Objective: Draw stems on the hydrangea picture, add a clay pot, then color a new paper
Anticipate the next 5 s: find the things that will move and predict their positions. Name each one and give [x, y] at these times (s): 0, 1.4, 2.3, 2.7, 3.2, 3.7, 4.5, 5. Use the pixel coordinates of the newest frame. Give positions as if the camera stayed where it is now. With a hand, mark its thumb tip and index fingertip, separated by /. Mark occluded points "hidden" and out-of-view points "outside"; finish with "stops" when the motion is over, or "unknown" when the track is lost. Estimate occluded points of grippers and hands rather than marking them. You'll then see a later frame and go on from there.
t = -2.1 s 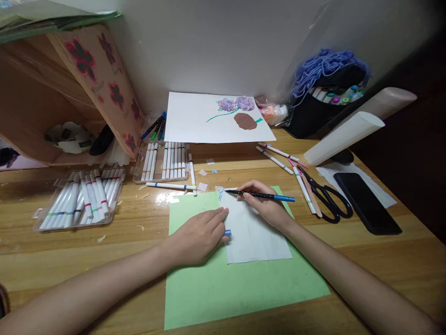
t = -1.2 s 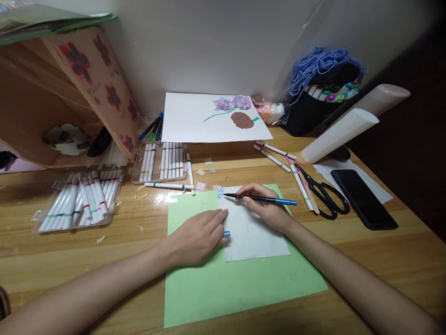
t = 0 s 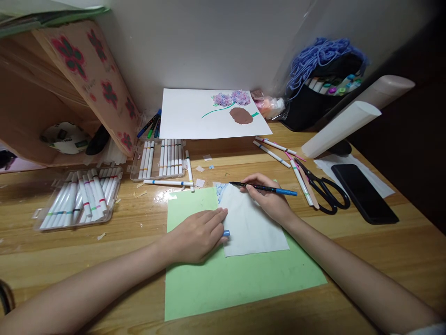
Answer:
black dual-tip marker with blue ends: [263, 188] [258, 214] [264, 196] [259, 215] [267, 200] [267, 197] [266, 209] [269, 219]
light blue marker cap: [226, 233] [227, 237] [227, 236] [228, 242] [228, 243] [228, 242] [227, 242] [219, 214]
left hand: [227, 240]/[220, 233] [228, 244]/[222, 234] [229, 243]/[220, 235] [230, 250]/[222, 238] [230, 249]/[221, 239] [229, 249]/[221, 240] [229, 249]/[222, 240] [221, 218]/[224, 217]
right hand: [246, 186]/[244, 184] [245, 215]/[234, 209] [253, 194]/[245, 187] [247, 216]/[236, 211] [253, 198]/[246, 193] [254, 194]/[248, 189] [251, 205]/[244, 202] [256, 220]/[245, 215]

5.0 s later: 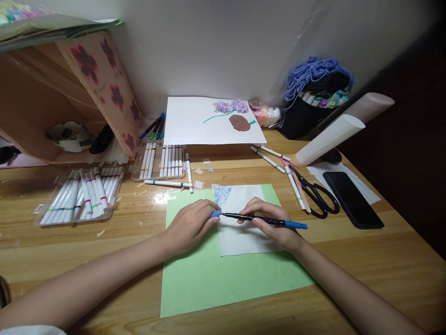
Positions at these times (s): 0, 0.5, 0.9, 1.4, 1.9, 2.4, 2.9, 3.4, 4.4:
black dual-tip marker with blue ends: [263, 220] [261, 218] [257, 219] [253, 211] [251, 209] [251, 210] [257, 222] [257, 219] [267, 206]
light blue marker cap: [216, 214] [224, 240] [224, 244] [225, 245] [224, 244] [224, 244] [225, 256] stops
left hand: [218, 218]/[221, 217] [225, 248]/[222, 240] [226, 250]/[219, 240] [226, 252]/[218, 242] [226, 251]/[219, 242] [226, 252]/[217, 243] [227, 262]/[218, 252] stops
right hand: [251, 220]/[241, 215] [245, 216]/[239, 213] [244, 218]/[236, 215] [240, 211]/[232, 208] [240, 210]/[230, 204] [240, 212]/[230, 207] [244, 224]/[235, 222] [243, 221]/[234, 217] [254, 205]/[245, 200]

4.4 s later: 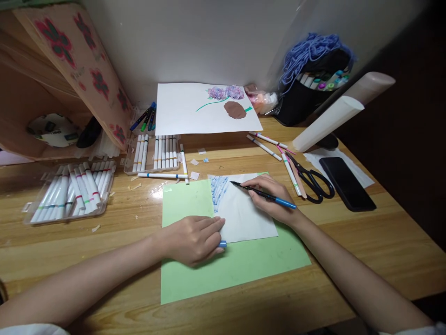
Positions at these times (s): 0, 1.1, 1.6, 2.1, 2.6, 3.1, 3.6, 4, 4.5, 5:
black dual-tip marker with blue ends: [263, 194] [266, 186] [268, 186] [264, 198] [262, 199] [261, 209] [271, 195] [267, 195] [275, 187] [269, 205]
light blue marker cap: [222, 245] [222, 242] [222, 242] [222, 242] [222, 243] [221, 242] [222, 242] [222, 242] [221, 241] [209, 201]
left hand: [224, 251]/[214, 242] [221, 247]/[215, 241] [222, 249]/[216, 241] [222, 248]/[216, 242] [222, 249]/[215, 242] [222, 249]/[216, 241] [222, 249]/[216, 242] [222, 248]/[216, 242] [221, 248]/[215, 241] [211, 205]/[214, 205]
right hand: [250, 193]/[241, 189] [253, 183]/[248, 181] [255, 183]/[251, 181] [251, 196]/[244, 193] [250, 196]/[242, 192] [247, 206]/[239, 202] [256, 193]/[249, 189] [255, 193]/[247, 189] [262, 184]/[256, 179] [254, 202]/[246, 199]

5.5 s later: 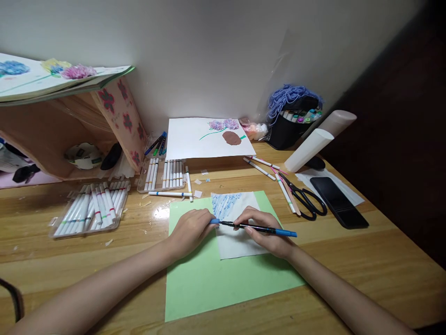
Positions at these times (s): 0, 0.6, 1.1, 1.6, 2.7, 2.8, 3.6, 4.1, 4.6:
black dual-tip marker with blue ends: [258, 228] [250, 248] [242, 211] [260, 206] [316, 205] [300, 211] [261, 231] [266, 229] [259, 234]
light blue marker cap: [215, 221] [217, 237] hidden hidden hidden hidden hidden hidden hidden
blue marker cap: hidden hidden hidden [234, 223] [220, 235] [215, 238] [220, 259] [220, 256] [210, 233]
left hand: [218, 224]/[212, 225] [216, 237]/[207, 240] [238, 226]/[237, 235] [235, 226]/[232, 235] [224, 235]/[212, 259] [215, 238]/[213, 254] [221, 264]/[218, 256] [220, 263]/[221, 257] [213, 238]/[218, 234]
right hand: [244, 227]/[236, 225] [235, 247]/[225, 245] [244, 222]/[233, 197] [274, 202]/[251, 201] [285, 196]/[280, 196] [272, 201]/[267, 197] [242, 228]/[236, 225] [244, 226]/[239, 224] [242, 236]/[238, 232]

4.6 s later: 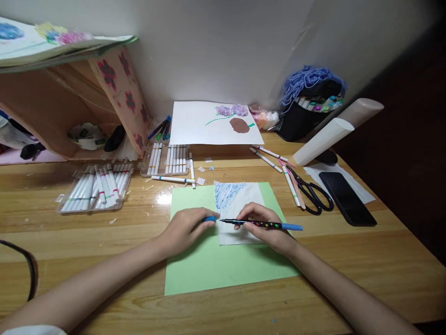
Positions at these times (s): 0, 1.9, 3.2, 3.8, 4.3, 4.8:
black dual-tip marker with blue ends: [261, 223] [209, 173] [214, 176] stops
black dual-tip marker with purple end: [157, 130] hidden [263, 223] [259, 227] [262, 230] [253, 243]
dark blue marker cap: hidden hidden [221, 251] [221, 253] [213, 224] [212, 237]
left hand: [214, 224]/[219, 220] [161, 138]/[153, 132] [220, 257]/[222, 253] [220, 258]/[218, 253] [214, 228]/[219, 227] [210, 237]/[205, 244]
right hand: [243, 223]/[239, 220] [212, 175]/[204, 181] [240, 220]/[236, 217] [238, 225]/[231, 221] [244, 229]/[233, 226] [231, 245]/[220, 245]

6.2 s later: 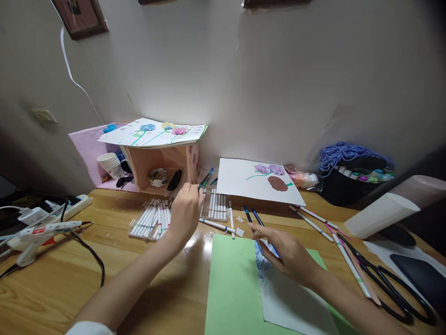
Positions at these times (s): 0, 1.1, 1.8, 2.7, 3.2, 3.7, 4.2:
black dual-tip marker with teal ends: [203, 182] [320, 307] [318, 304] outside [304, 256] [329, 301] [311, 303]
sky blue marker cap: hidden [269, 328] [268, 320] [282, 293] hidden hidden hidden
teal marker cap: hidden hidden hidden hidden hidden [278, 326] [269, 323]
left hand: [205, 192]/[203, 193] outside/[267, 328] [276, 333]/[272, 325] [291, 292]/[280, 290] [311, 295]/[300, 312] outside [272, 333]/[268, 319]
right hand: [263, 242]/[251, 225] [296, 297]/[291, 291] [294, 295]/[287, 288] [305, 314]/[293, 303] [327, 277]/[323, 241] [300, 281]/[292, 271] [279, 289]/[276, 285]

